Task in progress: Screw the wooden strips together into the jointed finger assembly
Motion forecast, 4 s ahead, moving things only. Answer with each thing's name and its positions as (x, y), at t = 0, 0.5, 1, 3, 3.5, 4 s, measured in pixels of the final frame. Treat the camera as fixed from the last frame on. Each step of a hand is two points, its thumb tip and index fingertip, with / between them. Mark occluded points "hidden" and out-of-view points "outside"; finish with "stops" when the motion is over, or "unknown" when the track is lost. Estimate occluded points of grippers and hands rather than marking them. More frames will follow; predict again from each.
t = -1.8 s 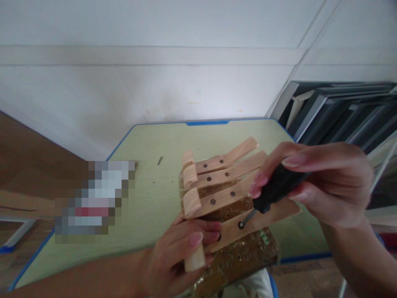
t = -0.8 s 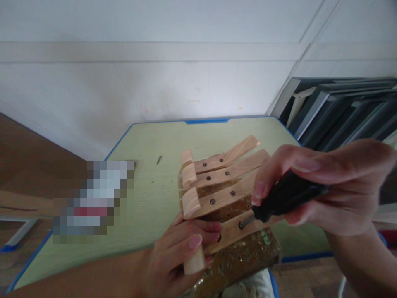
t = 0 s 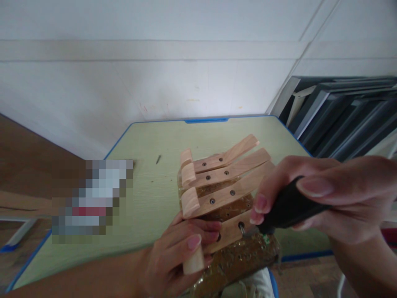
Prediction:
black-handled screwdriver: (288, 207) (292, 202) (294, 199) hidden (280, 204) hidden
left hand: (206, 265)/(211, 240) (205, 260)/(214, 240) (204, 258)/(200, 236) unknown

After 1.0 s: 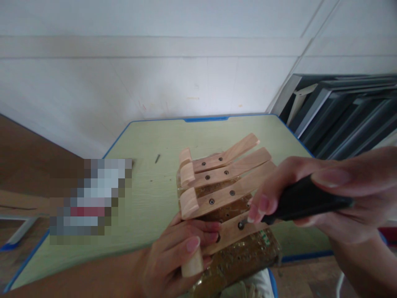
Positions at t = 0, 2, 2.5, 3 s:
black-handled screwdriver: (298, 202) hidden (283, 207) hidden

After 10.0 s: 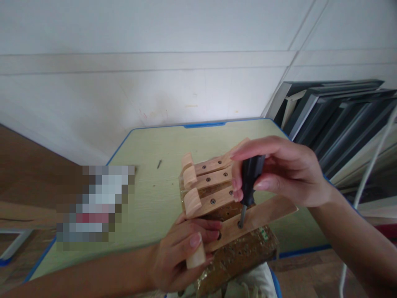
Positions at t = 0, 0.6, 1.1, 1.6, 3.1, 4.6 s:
black-handled screwdriver: (249, 184) (249, 198) (254, 219) (255, 201) (264, 200) (281, 199)
left hand: (208, 263)/(203, 238) (207, 260)/(202, 237) (208, 262)/(200, 238) (208, 259)/(202, 234) (208, 259)/(211, 233) (207, 262)/(201, 236)
right hand: (257, 189)/(233, 158) (251, 218)/(211, 183) unknown

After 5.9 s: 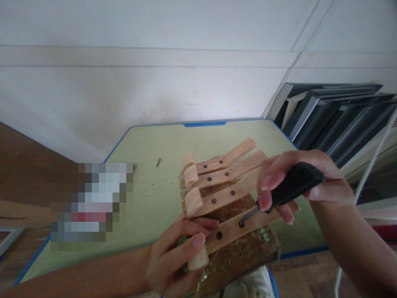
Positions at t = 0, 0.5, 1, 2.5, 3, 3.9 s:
black-handled screwdriver: (287, 189) (283, 192) (258, 191) (248, 192) (241, 190) (242, 188)
right hand: (309, 198)/(266, 186) (303, 205)/(266, 195) (269, 219)/(252, 199) (266, 180)/(243, 181) (248, 185)/(226, 170) (254, 179)/(250, 190)

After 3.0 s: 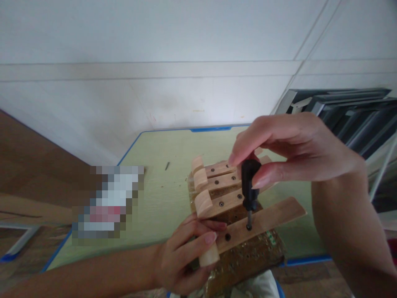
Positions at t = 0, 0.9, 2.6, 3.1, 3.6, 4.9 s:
black-handled screwdriver: (250, 189) (250, 188) (262, 188) (266, 190) (271, 189) (273, 201)
right hand: (255, 185)/(237, 172) (261, 180)/(257, 189) (253, 176)/(286, 174) (250, 177)/(305, 158) (252, 206)/(304, 173) (275, 229)/(293, 190)

